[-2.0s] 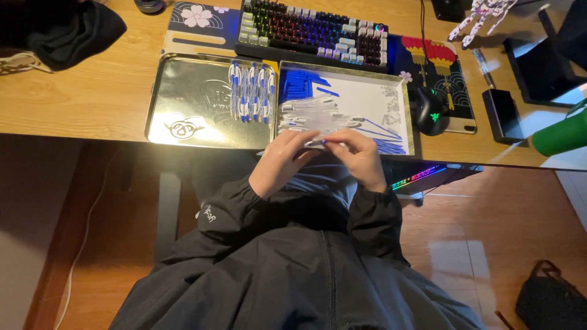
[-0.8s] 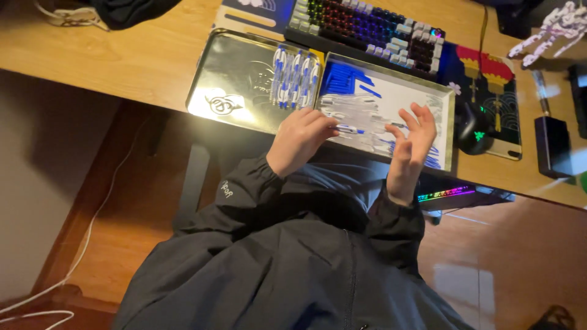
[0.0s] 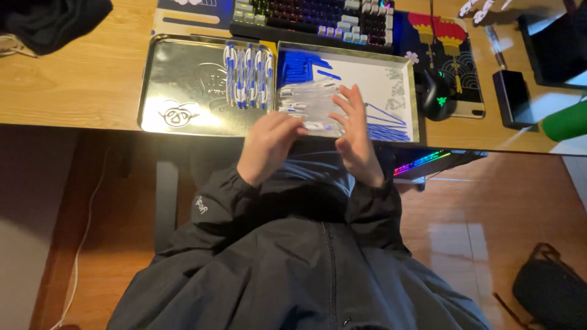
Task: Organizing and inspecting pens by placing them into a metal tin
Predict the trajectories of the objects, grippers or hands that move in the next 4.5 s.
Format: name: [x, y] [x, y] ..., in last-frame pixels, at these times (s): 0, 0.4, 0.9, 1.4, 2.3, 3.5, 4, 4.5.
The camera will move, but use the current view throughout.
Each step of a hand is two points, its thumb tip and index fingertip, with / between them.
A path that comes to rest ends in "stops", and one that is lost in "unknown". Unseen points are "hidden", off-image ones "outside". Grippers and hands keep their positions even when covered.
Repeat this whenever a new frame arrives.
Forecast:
clear pen with blue and white top: [306, 126] [194, 60] [198, 76] [219, 80] [222, 74] [223, 79] stops
left hand: [303, 127]/[304, 125] [194, 85]/[190, 77] [191, 97]/[191, 91] [223, 96]/[223, 91] [239, 94]/[231, 86] [309, 139]/[311, 131] stops
right hand: [339, 146]/[355, 86] [339, 139]/[358, 86] [332, 132]/[353, 87] [362, 110]/[363, 92] [360, 101]/[360, 99] [392, 106]/[395, 112] [371, 108]/[379, 105] [336, 140]/[333, 133]

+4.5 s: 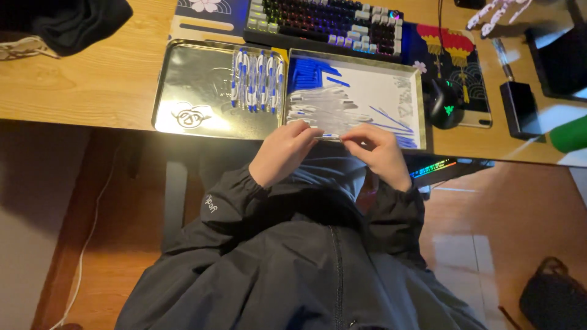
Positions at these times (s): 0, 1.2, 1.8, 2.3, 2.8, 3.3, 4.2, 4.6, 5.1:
clear pen barrel with white clip: [317, 137] [312, 126] [297, 117] [301, 118] [301, 120] [310, 132] [312, 139] stops
thin blue ink refill: hidden hidden hidden [379, 127] [381, 129] [389, 109] [366, 126] stops
left hand: [315, 139]/[320, 133] [316, 135]/[318, 123] [303, 126]/[303, 111] [304, 129]/[304, 106] [304, 131]/[306, 109] [315, 137]/[319, 125] [320, 145]/[332, 130] stops
right hand: [343, 143]/[342, 136] [385, 127]/[384, 122] [380, 119]/[384, 110] [379, 134]/[385, 131] [385, 134]/[391, 132] [388, 122]/[386, 109] [371, 122]/[365, 121] [370, 124]/[364, 124] [372, 125]/[366, 127]

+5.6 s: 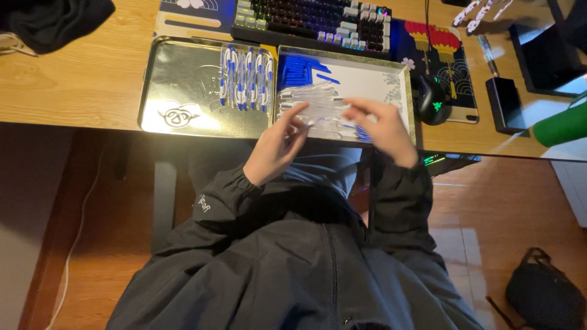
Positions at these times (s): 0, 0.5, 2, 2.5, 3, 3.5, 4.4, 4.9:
clear pen barrel with white clip: [299, 129] [294, 125] [290, 123] [279, 113] [274, 121] [284, 125] [235, 106] [153, 87]
blue pen plunger: [327, 79] [330, 79] [310, 108] [284, 95] hidden hidden hidden hidden
left hand: [307, 135]/[310, 105] [302, 126]/[303, 108] [294, 122]/[306, 111] [280, 114]/[272, 84] [275, 110]/[267, 86] [283, 112]/[261, 80] [225, 91]/[213, 73] [164, 78]/[156, 68]
right hand: [348, 114]/[342, 102] [340, 82]/[346, 93] [323, 106]/[317, 104] [362, 97]/[357, 84] [435, 86]/[450, 77] [418, 97]/[438, 80] [425, 112]/[436, 94] [422, 111]/[431, 96]

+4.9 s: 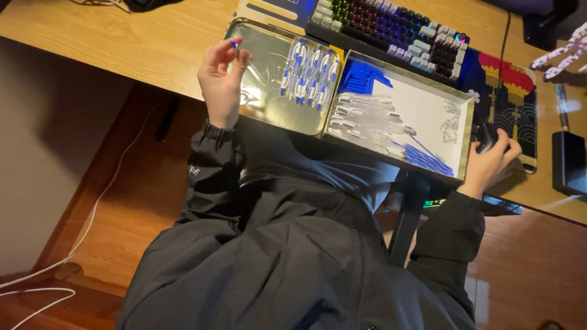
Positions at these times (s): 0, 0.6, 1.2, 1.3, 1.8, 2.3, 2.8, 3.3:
clear pen barrel with white clip: [235, 60] [275, 59] [279, 61] [280, 60] [256, 41] [240, 77] [248, 67] [281, 63]
left hand: [247, 53]/[242, 42] [266, 74]/[263, 74] [271, 73]/[268, 74] [274, 74]/[270, 70] [246, 58]/[243, 51] [241, 61]/[239, 56] [247, 64]/[245, 69] [278, 71]/[281, 68]

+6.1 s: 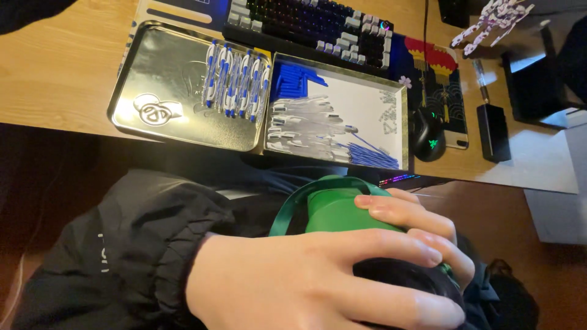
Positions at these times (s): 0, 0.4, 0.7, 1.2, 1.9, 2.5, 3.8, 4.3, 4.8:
green water bottle: [358, 234] [362, 235] [363, 234] [364, 233] [365, 234] [382, 243] outside outside outside
left hand: outside outside outside outside outside [327, 317]/[418, 221] outside unknown
right hand: [419, 317]/[432, 302] [430, 254]/[436, 243] [433, 259]/[439, 241] [433, 258]/[438, 240] [429, 255]/[431, 233] unknown

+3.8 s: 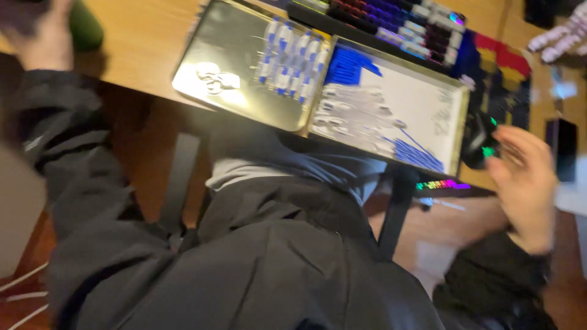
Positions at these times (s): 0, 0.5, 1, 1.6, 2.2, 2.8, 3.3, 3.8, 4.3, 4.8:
green water bottle: [73, 20] [84, 26] [115, 44] stops
clear pen barrel with white clip: hidden hidden [394, 112] [365, 144] [351, 156] [361, 147] [354, 152] [354, 144] [355, 145] [349, 147]
right hand: [491, 157]/[502, 135] [418, 122]/[418, 111] [405, 120]/[404, 117] [378, 149]/[374, 142] [458, 92]/[453, 98] [446, 112]/[447, 113] [415, 120]/[417, 111] [388, 145]/[382, 141] [384, 144]/[379, 143] [406, 128]/[406, 122]

